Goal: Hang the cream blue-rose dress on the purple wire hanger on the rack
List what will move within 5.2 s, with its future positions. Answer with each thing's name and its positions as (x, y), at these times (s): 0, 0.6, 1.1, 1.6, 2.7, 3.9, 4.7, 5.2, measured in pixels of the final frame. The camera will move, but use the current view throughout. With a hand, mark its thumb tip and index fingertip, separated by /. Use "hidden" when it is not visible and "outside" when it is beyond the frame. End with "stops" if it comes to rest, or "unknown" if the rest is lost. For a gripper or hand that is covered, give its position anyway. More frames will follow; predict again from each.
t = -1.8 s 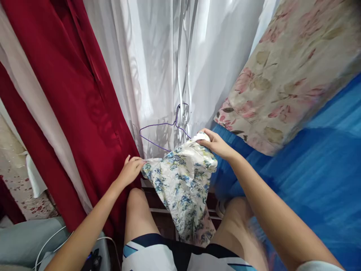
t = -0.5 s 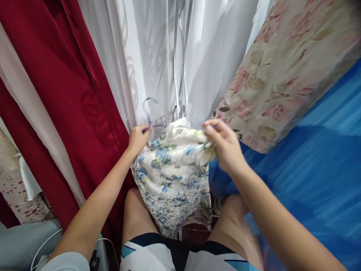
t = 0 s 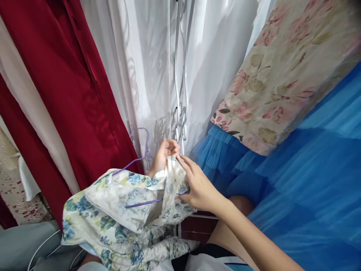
cream blue-rose dress: (130, 218) (174, 167) (175, 181) (173, 184) (176, 181) (177, 180) (181, 179) (180, 183)
purple wire hanger: (144, 173) (185, 129) (187, 144) (183, 146) (187, 143) stops
left hand: (167, 136)/(174, 147) (140, 154)/(152, 147) (160, 171)/(149, 160) (159, 182)/(148, 171) (183, 221)/(183, 216) (181, 149)/(181, 152) (173, 137)/(173, 141) (138, 161)/(137, 165)
right hand: (178, 191)/(177, 158) (212, 153)/(212, 138) (215, 167)/(212, 149) (203, 193)/(203, 196) (183, 216)/(185, 225) (180, 162)/(183, 168) (184, 162)/(186, 169) (178, 187)/(181, 197)

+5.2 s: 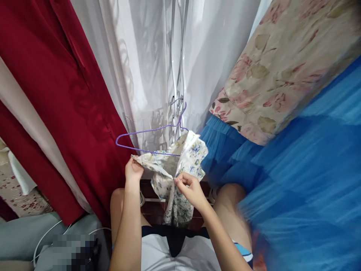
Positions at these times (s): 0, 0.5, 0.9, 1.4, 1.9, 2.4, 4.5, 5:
cream blue-rose dress: (178, 175) (164, 199) (163, 197) (164, 200) (171, 213) (212, 202) hidden hidden
purple wire hanger: (166, 135) (180, 139) (180, 135) (177, 137) (177, 137) (177, 137) hidden hidden
left hand: (135, 155)/(135, 158) (150, 170)/(151, 177) (147, 172)/(147, 179) (144, 174)/(146, 181) (179, 197)/(175, 180) (166, 207)/(161, 209) unknown
right hand: (176, 179)/(179, 188) (181, 151)/(201, 129) (183, 146)/(191, 120) (182, 172)/(184, 149) (176, 192)/(172, 191) (244, 158)/(236, 163) unknown

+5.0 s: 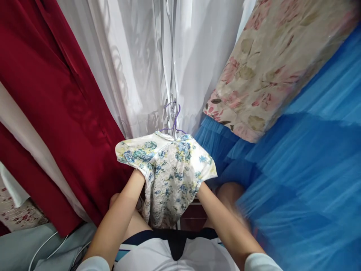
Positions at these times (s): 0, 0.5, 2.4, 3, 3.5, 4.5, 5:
cream blue-rose dress: hidden (182, 177) (162, 178) (169, 170) (170, 168) (168, 172) (164, 167)
purple wire hanger: hidden (186, 133) (167, 134) stops

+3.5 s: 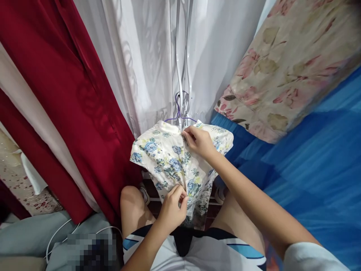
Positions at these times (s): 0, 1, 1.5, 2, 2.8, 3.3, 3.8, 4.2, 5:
cream blue-rose dress: (180, 166) (179, 169) (174, 164) (198, 176) (204, 193) (198, 166) (181, 190) (186, 191) (205, 193)
purple wire hanger: (180, 126) (180, 126) (180, 126) (180, 126) (180, 126) (180, 126) (168, 127) (175, 129) (178, 130)
left hand: (186, 199)/(186, 203) (182, 133)/(183, 135) (131, 126)/(133, 127) (169, 165)/(170, 166) (199, 184)/(201, 193) (174, 165)/(175, 171) (170, 168)/(171, 171) (173, 169)/(175, 171) (181, 170)/(180, 167)
right hand: (184, 136)/(184, 139) (184, 142)/(185, 149) (181, 167)/(184, 172) (187, 179)/(184, 175) (232, 164)/(225, 166) (213, 115)/(213, 122) (188, 153)/(186, 142) (196, 141)/(195, 142) (229, 157)/(235, 161)

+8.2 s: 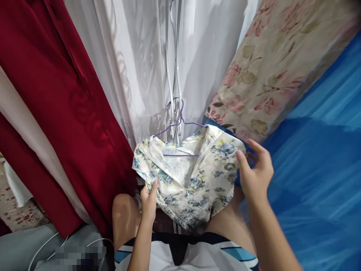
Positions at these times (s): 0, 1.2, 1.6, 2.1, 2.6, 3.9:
cream blue-rose dress: (186, 177) (177, 176) (183, 174) (182, 170) (180, 172) (208, 178)
left hand: (157, 182)/(156, 177) (151, 188)/(148, 181) (165, 197)/(154, 188) (185, 200)/(187, 202) (178, 153)/(181, 145) (199, 168)/(202, 169)
right hand: (240, 158)/(246, 150) (176, 194)/(177, 196) (179, 196)/(183, 206) (185, 148)/(186, 154) (187, 138)/(187, 144) (201, 184)/(201, 180)

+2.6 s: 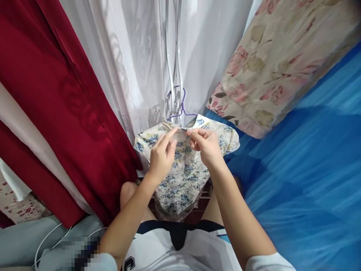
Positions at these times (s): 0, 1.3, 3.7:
cream blue-rose dress: (180, 166) (209, 171) (186, 169)
left hand: (178, 147)/(181, 138) (201, 162)/(204, 163) (137, 139)/(138, 138)
right hand: (188, 131)/(188, 137) (201, 177)/(201, 173) unknown

